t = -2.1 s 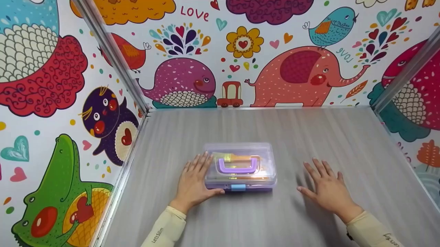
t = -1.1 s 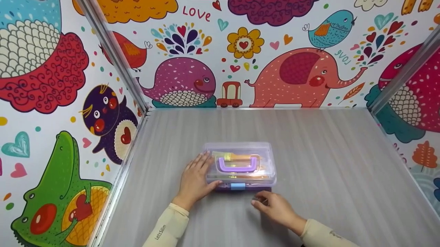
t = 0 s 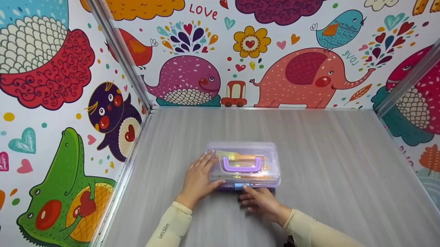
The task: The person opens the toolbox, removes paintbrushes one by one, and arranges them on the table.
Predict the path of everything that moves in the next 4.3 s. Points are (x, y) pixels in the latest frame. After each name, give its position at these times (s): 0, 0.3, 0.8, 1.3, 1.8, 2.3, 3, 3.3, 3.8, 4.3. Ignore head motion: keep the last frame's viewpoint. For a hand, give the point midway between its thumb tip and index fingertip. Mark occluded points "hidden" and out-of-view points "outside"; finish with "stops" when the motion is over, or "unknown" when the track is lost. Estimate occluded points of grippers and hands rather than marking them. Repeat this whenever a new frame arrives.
right hand: (243, 192) (242, 192) (243, 192) (243, 194) (244, 194) (244, 194) (243, 196) (243, 200) (256, 204) (286, 181)

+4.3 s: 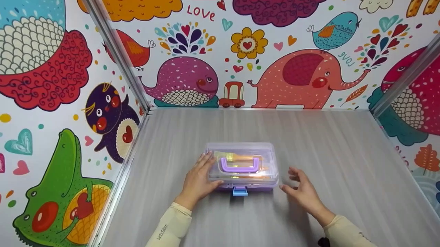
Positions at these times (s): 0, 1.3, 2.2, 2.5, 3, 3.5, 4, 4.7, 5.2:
left hand: (219, 173) (218, 171) (219, 164) (219, 165) (203, 168) (210, 179) stops
right hand: (284, 181) (265, 174) (266, 173) (265, 173) (265, 172) (267, 168) (267, 164) (268, 157) (269, 145)

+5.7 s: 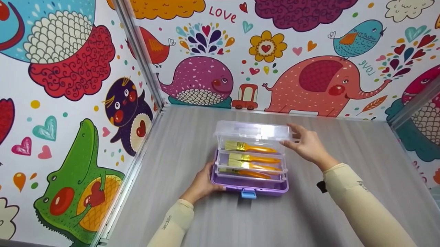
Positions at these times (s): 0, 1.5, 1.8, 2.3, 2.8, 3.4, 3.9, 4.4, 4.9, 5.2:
right hand: (283, 135) (287, 131) (285, 132) (283, 135) (281, 137) (279, 138) (279, 139) (289, 138) (287, 119) (272, 116)

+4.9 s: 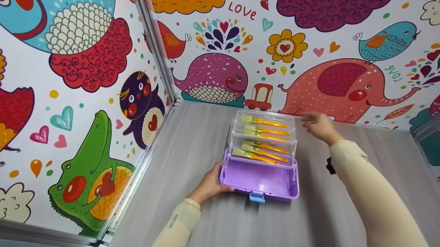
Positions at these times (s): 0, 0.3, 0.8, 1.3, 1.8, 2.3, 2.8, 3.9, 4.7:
wide orange-handled paintbrush: (263, 121) (263, 121) (263, 121) (260, 120) (261, 122) (261, 123) (262, 119) (316, 148) (305, 175)
right hand: (302, 123) (287, 119) (274, 120) (271, 127) (269, 129) (268, 129) (269, 126) (319, 155) (307, 181)

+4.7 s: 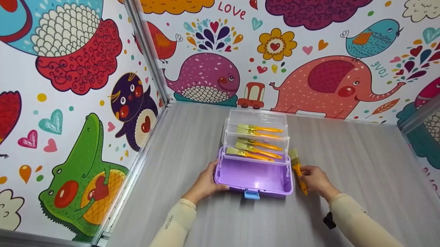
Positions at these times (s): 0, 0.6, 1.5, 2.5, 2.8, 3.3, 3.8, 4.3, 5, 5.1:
right hand: (301, 177) (298, 181) (299, 182) (310, 155) (298, 141) (269, 135) (262, 139) stops

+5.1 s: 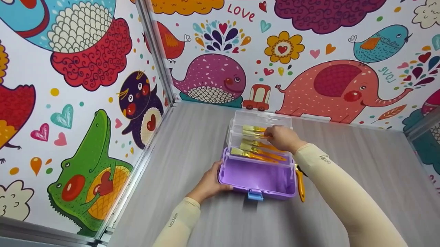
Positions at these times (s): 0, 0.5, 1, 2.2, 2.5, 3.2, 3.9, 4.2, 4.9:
narrow orange-handled paintbrush: (263, 135) (264, 134) (266, 130) (305, 135) (314, 147) (316, 172) (312, 182) stops
right hand: (265, 141) (267, 139) (271, 135) (313, 146) (319, 157) (319, 179) (315, 188) stops

